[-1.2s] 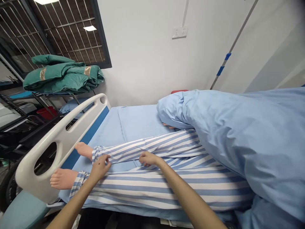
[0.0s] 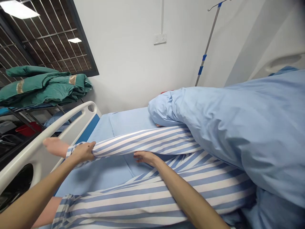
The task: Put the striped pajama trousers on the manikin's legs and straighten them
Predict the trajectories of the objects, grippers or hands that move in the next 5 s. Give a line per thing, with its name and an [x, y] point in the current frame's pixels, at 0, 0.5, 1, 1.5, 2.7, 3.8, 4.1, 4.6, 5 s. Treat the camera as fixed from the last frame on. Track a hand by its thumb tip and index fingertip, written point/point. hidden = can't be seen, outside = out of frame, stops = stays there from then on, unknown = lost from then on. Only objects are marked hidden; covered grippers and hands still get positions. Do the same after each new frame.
manikin's right leg in striped pajamas: [143, 141] [155, 116] [154, 117] [146, 135] [155, 115] [142, 145] [141, 136] [154, 113] [149, 120]
left hand: [94, 157]/[96, 149] [129, 152]/[126, 146] [129, 155]/[126, 148] [104, 166]/[106, 156] [132, 154]/[129, 148] [94, 159]/[99, 150] [98, 157]/[101, 149] [130, 150]/[128, 143] [114, 152]/[114, 143]
right hand: [135, 154]/[133, 153] [151, 135]/[148, 127] [149, 138]/[147, 129] [141, 149]/[140, 149] [152, 136]/[148, 128] [132, 157]/[132, 157] [135, 149]/[134, 150] [150, 134]/[151, 122] [144, 142]/[146, 129]

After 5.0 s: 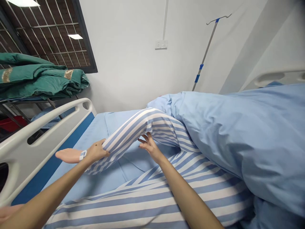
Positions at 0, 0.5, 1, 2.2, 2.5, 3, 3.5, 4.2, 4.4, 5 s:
manikin's right leg in striped pajamas: [147, 121] [136, 145] [134, 149] [127, 160] stops
manikin's left leg in striped pajamas: [145, 205] [145, 205] [145, 205] [136, 208] [134, 208] [136, 210] [137, 208] [169, 186] [180, 174] [177, 171]
left hand: [107, 153]/[108, 143] [85, 160]/[89, 150] [85, 165]/[91, 154] outside/[86, 205] outside/[87, 201] outside/[88, 201] outside/[68, 209] outside/[106, 204] [117, 224]/[123, 198] [114, 215]/[120, 187]
right hand: [142, 143]/[143, 130] [130, 163]/[127, 155] [131, 168]/[129, 161] [127, 199]/[127, 191] outside outside outside outside unknown

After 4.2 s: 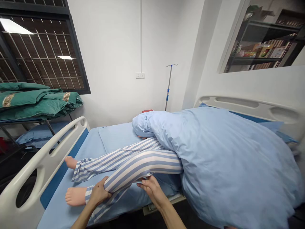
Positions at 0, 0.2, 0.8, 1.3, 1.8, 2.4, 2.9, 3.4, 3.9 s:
manikin's left leg in striped pajamas: [144, 163] [149, 156] [148, 155] [133, 174] [135, 178] [149, 151] [148, 157] [135, 176] [136, 177]
left hand: [107, 194]/[111, 182] [119, 187]/[121, 176] [117, 184]/[119, 171] [82, 191]/[92, 174] [81, 202]/[90, 184] [128, 183]/[125, 170] [117, 187]/[119, 174] [83, 199]/[91, 181] [85, 204]/[92, 184]
right hand: [143, 181]/[142, 174] [148, 172]/[145, 162] [146, 170]/[145, 164] [132, 188]/[133, 189] [132, 196]/[133, 196] [147, 162]/[145, 156] [145, 170]/[144, 164] [131, 190]/[131, 190] [134, 192]/[135, 191]

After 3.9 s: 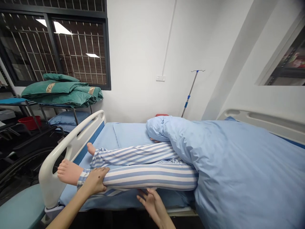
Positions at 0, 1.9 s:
left hand: [102, 186]/[109, 171] [97, 179]/[102, 171]
right hand: [149, 189]/[149, 189] [142, 187]/[142, 188]

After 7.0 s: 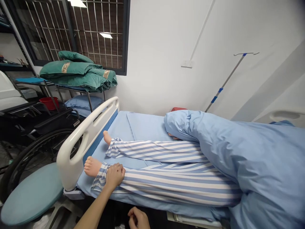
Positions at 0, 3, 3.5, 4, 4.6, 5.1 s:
manikin's right leg in striped pajamas: [157, 151] [164, 153] stops
right hand: [131, 213]/[126, 215] [114, 151]/[113, 151] [114, 154]/[114, 151] [117, 160]/[115, 158] [116, 152]/[113, 150] [118, 156]/[114, 154]

